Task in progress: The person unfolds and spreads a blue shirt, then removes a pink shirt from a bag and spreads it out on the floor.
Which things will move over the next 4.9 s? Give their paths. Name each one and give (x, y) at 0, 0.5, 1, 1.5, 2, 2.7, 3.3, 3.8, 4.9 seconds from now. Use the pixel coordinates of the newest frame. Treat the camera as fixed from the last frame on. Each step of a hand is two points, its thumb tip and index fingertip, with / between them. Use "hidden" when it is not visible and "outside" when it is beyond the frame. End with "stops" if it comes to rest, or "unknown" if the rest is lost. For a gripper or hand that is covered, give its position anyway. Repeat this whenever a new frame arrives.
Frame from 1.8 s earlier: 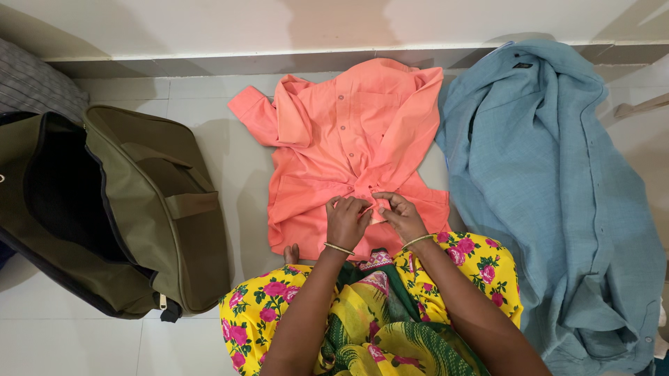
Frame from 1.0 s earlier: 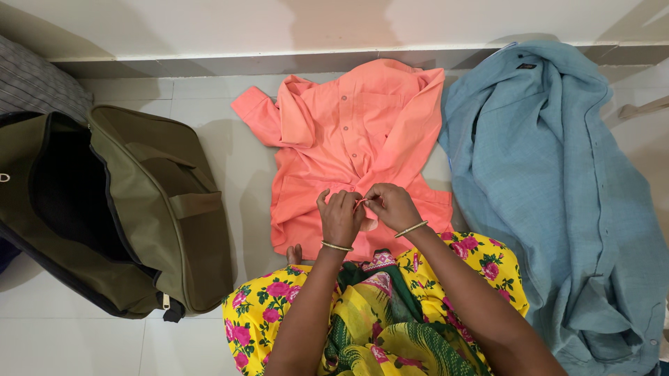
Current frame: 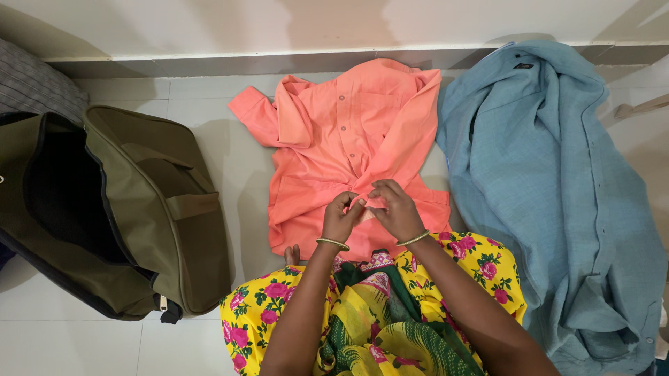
left hand: (361, 200)/(362, 202) (363, 202)/(364, 199) (361, 201)/(362, 204) (360, 200)/(361, 202) (363, 202)/(361, 198) (358, 199)/(360, 201) (358, 198)/(358, 200) (357, 197)/(356, 200) (343, 197)/(340, 190)
right hand: (373, 209)/(373, 196) (379, 203)/(374, 195) (374, 201)/(371, 196) (373, 202)/(369, 197) (373, 201)/(370, 197) (373, 205)/(371, 200) (361, 205)/(369, 196) (361, 203)/(367, 198) (391, 207)/(390, 195)

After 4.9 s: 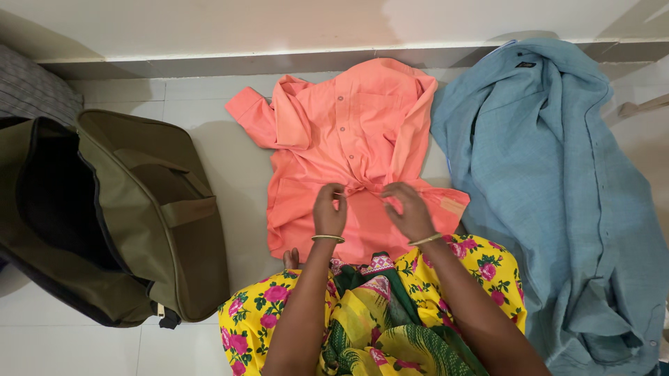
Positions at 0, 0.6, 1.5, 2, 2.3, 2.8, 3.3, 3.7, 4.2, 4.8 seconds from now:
left hand: (340, 195)/(338, 188) (306, 208)/(302, 190) (362, 227)/(368, 210) (353, 195)/(350, 193) (354, 195)/(349, 197) (357, 197)/(357, 198) (358, 199)/(358, 201) stops
right hand: (389, 206)/(388, 194) (415, 197)/(417, 184) (381, 207)/(377, 188) (371, 212)/(368, 206) (363, 218)/(362, 214) (368, 197)/(367, 194) stops

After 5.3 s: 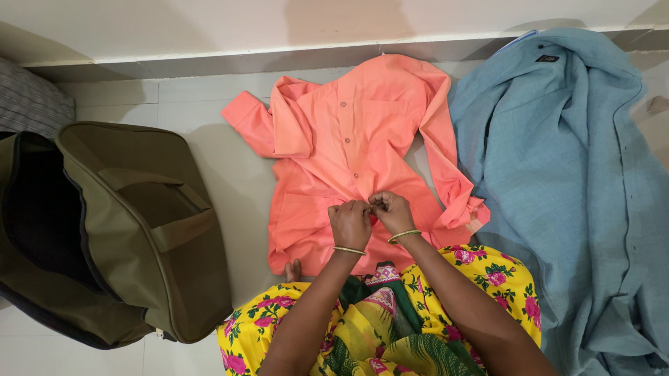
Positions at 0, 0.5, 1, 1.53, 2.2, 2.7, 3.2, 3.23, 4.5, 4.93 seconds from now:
left hand: (367, 208)/(367, 208) (321, 193)/(315, 187) (329, 213)/(325, 203) (235, 206)/(232, 200) (272, 234)/(264, 227) (352, 213)/(348, 208) (354, 214)/(348, 215) (353, 214)/(348, 214) (355, 213)/(351, 210) (356, 214)/(354, 214)
right hand: (372, 207)/(371, 201) (394, 190)/(396, 182) (379, 213)/(377, 206) (460, 189)/(468, 182) (450, 216)/(454, 206) (369, 224)/(363, 214) (367, 225)/(363, 220) (367, 224)/(363, 219) (364, 213)/(369, 214) (364, 214)/(366, 214)

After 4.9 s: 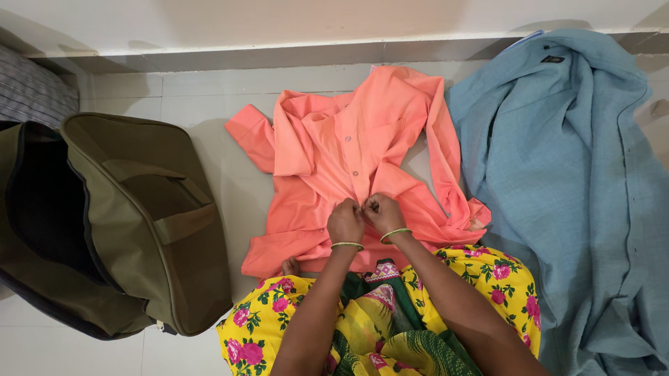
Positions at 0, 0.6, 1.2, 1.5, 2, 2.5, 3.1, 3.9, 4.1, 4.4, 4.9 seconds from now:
left hand: (358, 208)/(355, 207) (359, 210)/(358, 209) (306, 192)/(302, 187) (351, 214)/(343, 197) (326, 203)/(323, 192) (241, 200)/(241, 196) (255, 202)/(246, 193) (353, 192)/(350, 186) (355, 189)/(350, 184) (355, 189)/(348, 188) (352, 191)/(338, 181)
right hand: (365, 208)/(368, 208) (365, 210)/(367, 209) (406, 182)/(408, 179) (361, 216)/(366, 202) (398, 191)/(400, 186) (462, 186)/(461, 181) (466, 193)/(472, 175) (373, 207)/(370, 201) (370, 208)/(367, 204) (367, 217)/(363, 209) (364, 192)/(362, 188)

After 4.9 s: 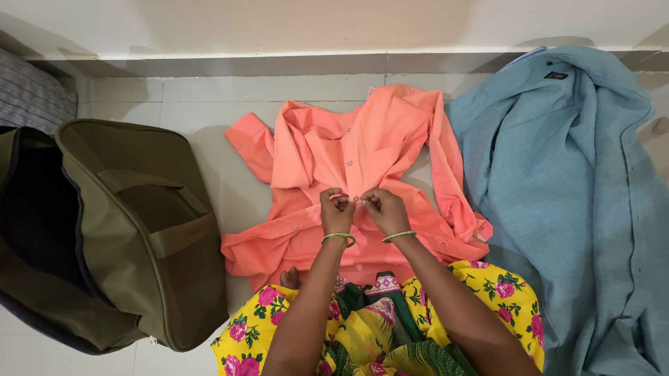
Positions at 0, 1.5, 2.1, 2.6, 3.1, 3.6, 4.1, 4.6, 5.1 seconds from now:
left hand: (354, 202)/(339, 191) (350, 200)/(335, 191) (352, 204)/(344, 193) (354, 204)/(354, 199) (330, 192)/(319, 181) (328, 201)/(329, 190) (255, 177)/(258, 174) (289, 204)/(281, 187) (339, 157)/(349, 136)
right hand: (366, 204)/(365, 199) (361, 199)/(362, 203) (361, 201)/(364, 201) (360, 201)/(358, 201) (379, 178)/(393, 179) (377, 187)/(380, 181) (428, 166)/(437, 158) (430, 192)/(434, 182) (382, 148)/(370, 132)

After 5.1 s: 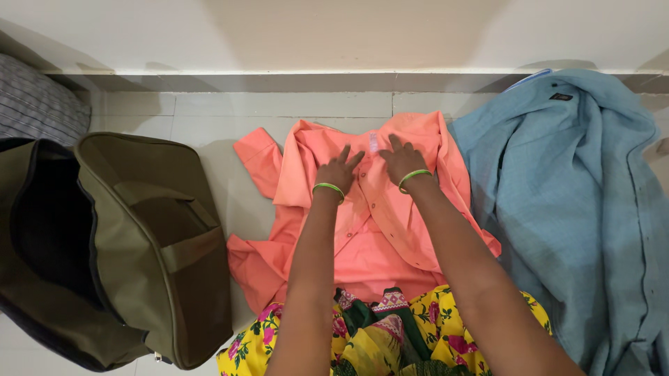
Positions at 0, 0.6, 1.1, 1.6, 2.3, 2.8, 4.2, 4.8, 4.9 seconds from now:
left hand: (348, 172)/(358, 151) (316, 190)/(308, 164) (325, 204)/(321, 189) (366, 227)/(366, 221) (365, 209)/(358, 208) (361, 210)/(357, 210) (361, 211)/(359, 207) (363, 214)/(362, 212) (363, 215)/(362, 212)
right hand: (392, 165)/(380, 149) (407, 178)/(416, 148) (384, 213)/(383, 196) (378, 241)/(384, 220) (383, 250)/(382, 245) (378, 221)/(380, 220) (368, 213)/(374, 214) stops

